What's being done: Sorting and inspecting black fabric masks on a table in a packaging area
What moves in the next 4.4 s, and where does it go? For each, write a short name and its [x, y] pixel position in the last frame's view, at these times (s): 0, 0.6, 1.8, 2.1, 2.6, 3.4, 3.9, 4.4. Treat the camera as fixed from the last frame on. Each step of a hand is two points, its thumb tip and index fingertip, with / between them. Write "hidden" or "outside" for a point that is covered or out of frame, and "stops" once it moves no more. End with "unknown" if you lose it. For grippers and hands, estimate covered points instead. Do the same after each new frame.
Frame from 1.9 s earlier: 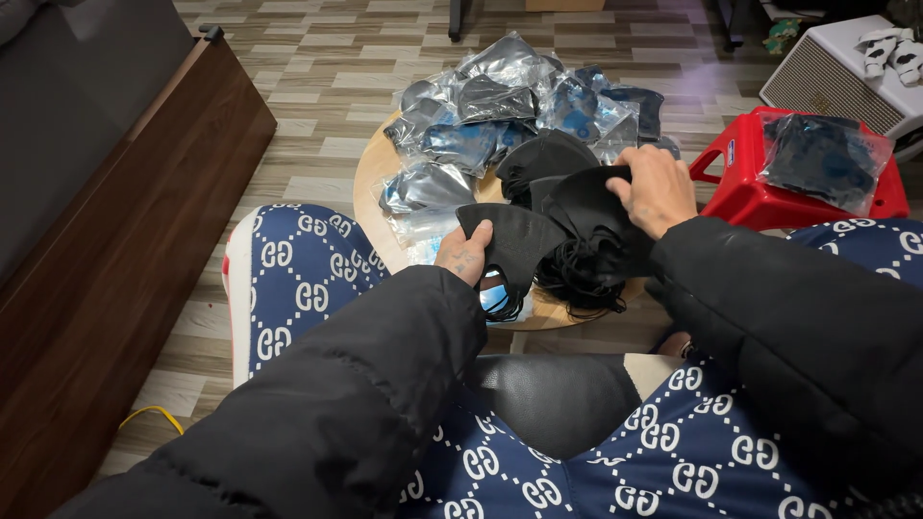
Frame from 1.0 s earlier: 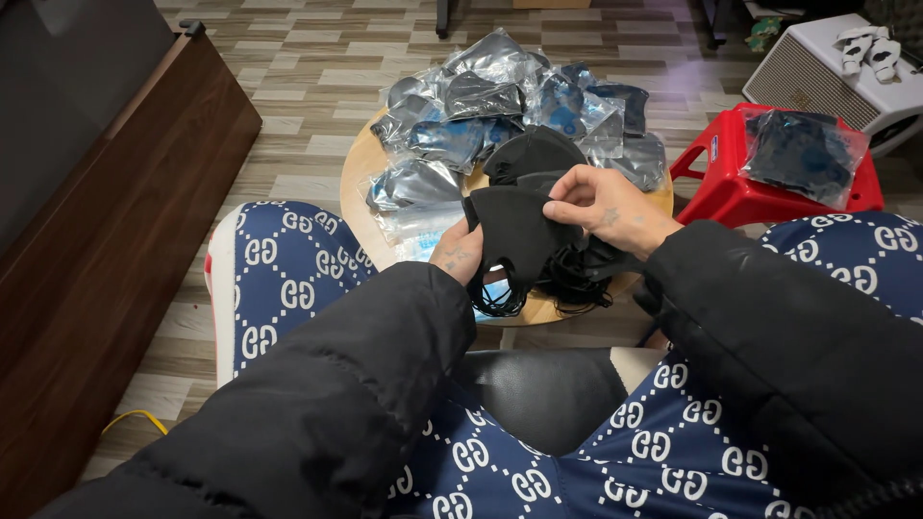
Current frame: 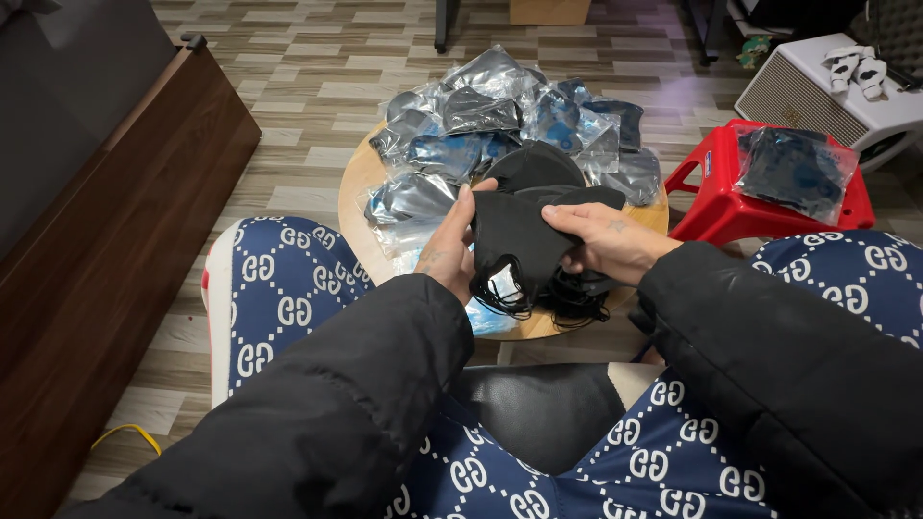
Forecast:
stack of black fabric masks: [519, 235] [519, 253] [505, 258] [503, 255] [500, 263] [516, 251] [518, 237] [520, 256]
black fabric mask: hidden hidden [576, 229] [579, 218] [510, 247] [522, 247] hidden hidden
left hand: [468, 186]/[493, 180] [500, 223]/[498, 231] [487, 233]/[473, 238] [483, 233]/[472, 238] [482, 220]/[476, 225] [493, 216]/[495, 230] [469, 188]/[491, 182] [505, 222]/[501, 232]
right hand: [541, 214]/[534, 231] [542, 215]/[540, 232] [592, 211]/[603, 192] [602, 186]/[602, 178] [544, 225]/[536, 218] [546, 229]/[551, 221] [538, 214]/[533, 231] [541, 219]/[538, 234]

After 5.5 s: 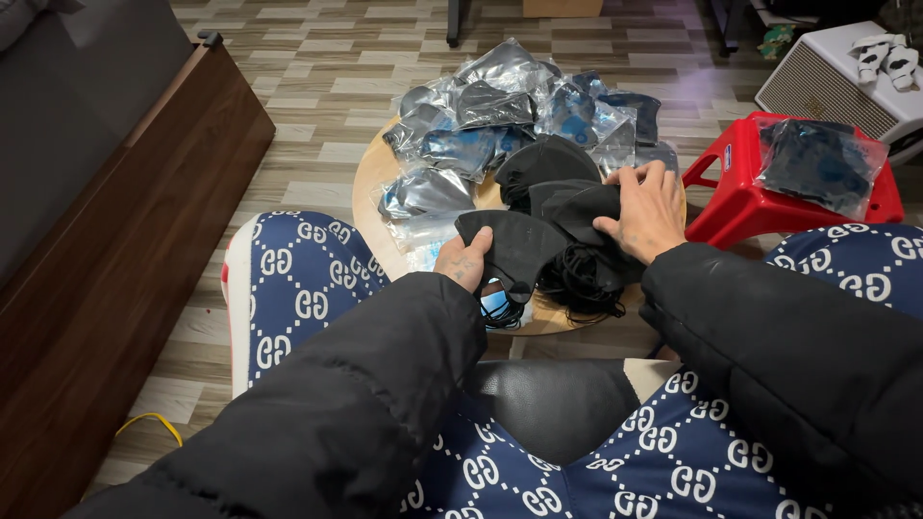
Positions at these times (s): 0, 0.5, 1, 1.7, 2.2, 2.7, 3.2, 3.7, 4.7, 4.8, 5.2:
stack of black fabric masks: [516, 248] [510, 241] [503, 236] [530, 244] [530, 231] [560, 207] [570, 198] [568, 192] [548, 215] [563, 204] [585, 185]
black fabric mask: [584, 213] [600, 209] [529, 241] [533, 240] hidden hidden hidden hidden hidden hidden hidden
left hand: [496, 225]/[481, 234] [489, 219]/[474, 226] [497, 211]/[483, 215] [523, 196]/[513, 226] [481, 178]/[504, 171] [517, 209]/[504, 203] [518, 223]/[512, 229] [508, 241]/[503, 250] [501, 206]/[495, 215] [491, 206]/[489, 221] [509, 292]/[482, 276]
right hand: [599, 223]/[617, 182] [634, 174]/[629, 168] [562, 214]/[550, 207] [556, 223]/[562, 213] [552, 204]/[550, 223] [586, 181]/[584, 201] [600, 174]/[595, 194] [602, 166]/[596, 179] [544, 210]/[551, 220] [563, 196]/[572, 207] [597, 175]/[606, 182]

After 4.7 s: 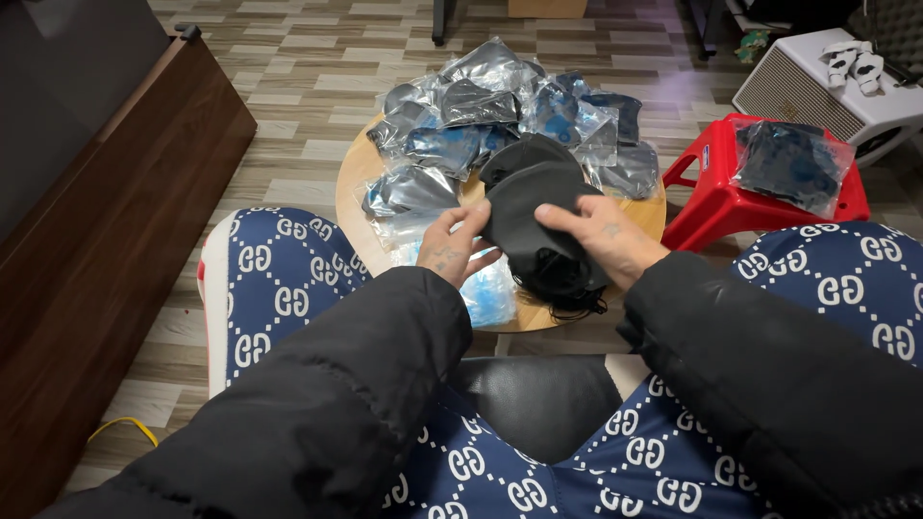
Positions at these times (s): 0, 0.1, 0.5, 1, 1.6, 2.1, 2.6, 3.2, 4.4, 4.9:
stack of black fabric masks: [534, 213] [549, 203] [570, 184] [571, 185] [574, 184] [569, 188] [555, 199] [588, 158] [529, 248] [517, 278]
clear plastic bag: [456, 271] [456, 271] [456, 271] [456, 271] [475, 258] [465, 245] [459, 205] [505, 233] [517, 242] [510, 270]
left hand: [487, 204]/[481, 213] [477, 205]/[475, 220] [495, 291]/[468, 275] [452, 255]/[428, 249] [439, 274]/[428, 257] [452, 210]/[443, 212] [476, 203]/[468, 190] [495, 219]/[486, 219] [516, 240]/[505, 226] [532, 246]/[521, 207]
right hand: [530, 208]/[537, 218] [549, 194]/[557, 205] [582, 174]/[590, 181] [585, 175]/[590, 185] [585, 173]/[587, 185] [575, 177]/[585, 191] [565, 201]/[566, 196] [596, 160]/[599, 155] [530, 240]/[533, 227] [532, 262]/[525, 258]

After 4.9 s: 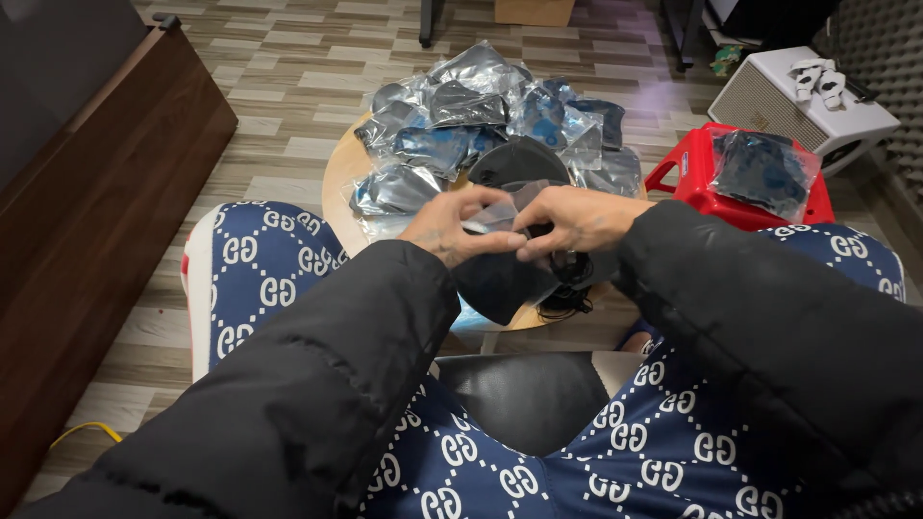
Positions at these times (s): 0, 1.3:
stack of black fabric masks: [508, 271] [517, 210]
clear plastic bag: [512, 252] [517, 200]
left hand: [524, 239]/[512, 202] [499, 204]/[481, 201]
right hand: [522, 256]/[515, 252] [528, 200]/[529, 201]

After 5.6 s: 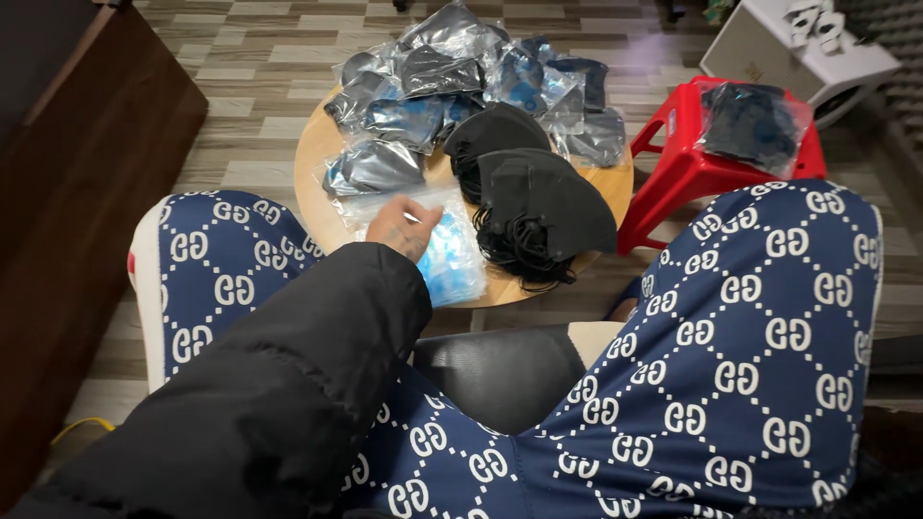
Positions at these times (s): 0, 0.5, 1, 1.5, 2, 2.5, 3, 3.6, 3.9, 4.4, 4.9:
black fabric mask: [562, 202] [562, 202] [562, 202] [562, 202] [566, 193] [503, 245] [467, 229] [465, 240] [465, 241] [458, 228] [451, 232]
black fabric mask: hidden hidden hidden hidden hidden hidden [554, 205] [554, 205] [554, 199] [554, 185] [484, 218]
left hand: [442, 214]/[429, 226] [423, 190]/[411, 222] [446, 200]/[429, 228] [452, 204]/[436, 234] [453, 200]/[440, 228] [510, 217]/[502, 210] [470, 211]/[457, 209] [467, 223]/[462, 223] [467, 221]/[460, 222] [454, 200]/[450, 208] [463, 182]/[465, 199]
right hand: [835, 102]/[826, 90] [588, 160]/[588, 148] [563, 219]/[580, 173] [572, 192]/[587, 164] [583, 152]/[586, 143] [505, 206]/[499, 189] [572, 191]/[578, 170] [578, 206]/[607, 177] [586, 192]/[600, 179] [589, 159]/[589, 152] [518, 202]/[521, 192]

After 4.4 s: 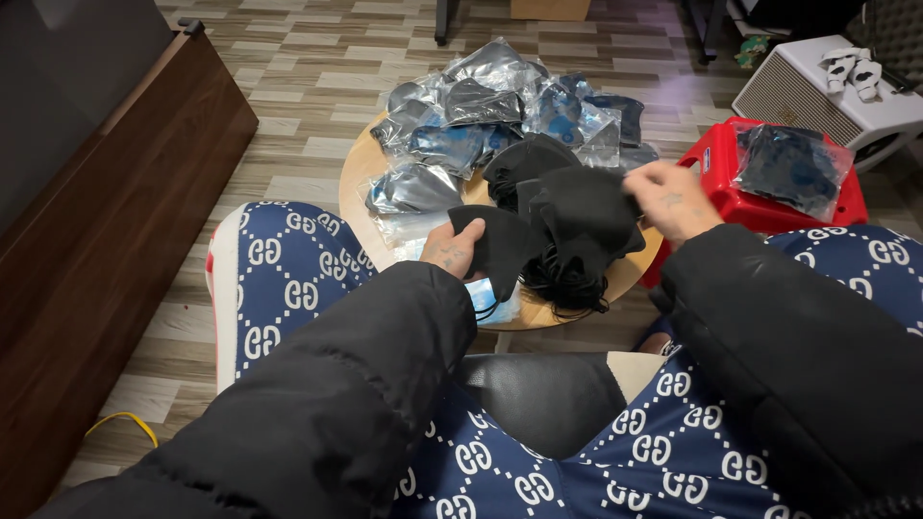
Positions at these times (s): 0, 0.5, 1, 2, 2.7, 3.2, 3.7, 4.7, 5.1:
black fabric mask: [498, 245] [494, 248] [511, 247] [522, 244] [499, 250] [499, 252] [493, 247] [509, 246] [520, 241]
black fabric mask: [588, 211] [518, 238] [518, 242] [525, 247] hidden hidden hidden hidden hidden
black fabric mask: hidden hidden hidden hidden [578, 228] [578, 228] [589, 217] [516, 241] [521, 239]
left hand: [492, 218]/[486, 226] [505, 201]/[503, 219] [487, 202]/[487, 224] [496, 183]/[518, 194] [478, 219]/[467, 234] [483, 219]/[472, 234] [473, 215]/[465, 228] [482, 187]/[482, 219] [484, 189]/[494, 198]
right hand: [625, 187]/[624, 181] [554, 224]/[556, 215] [547, 221]/[548, 244] [544, 220]/[540, 234] [592, 236]/[608, 216] [601, 229]/[629, 208] [630, 190]/[631, 184] [549, 227]/[557, 228] [545, 221]/[541, 230]

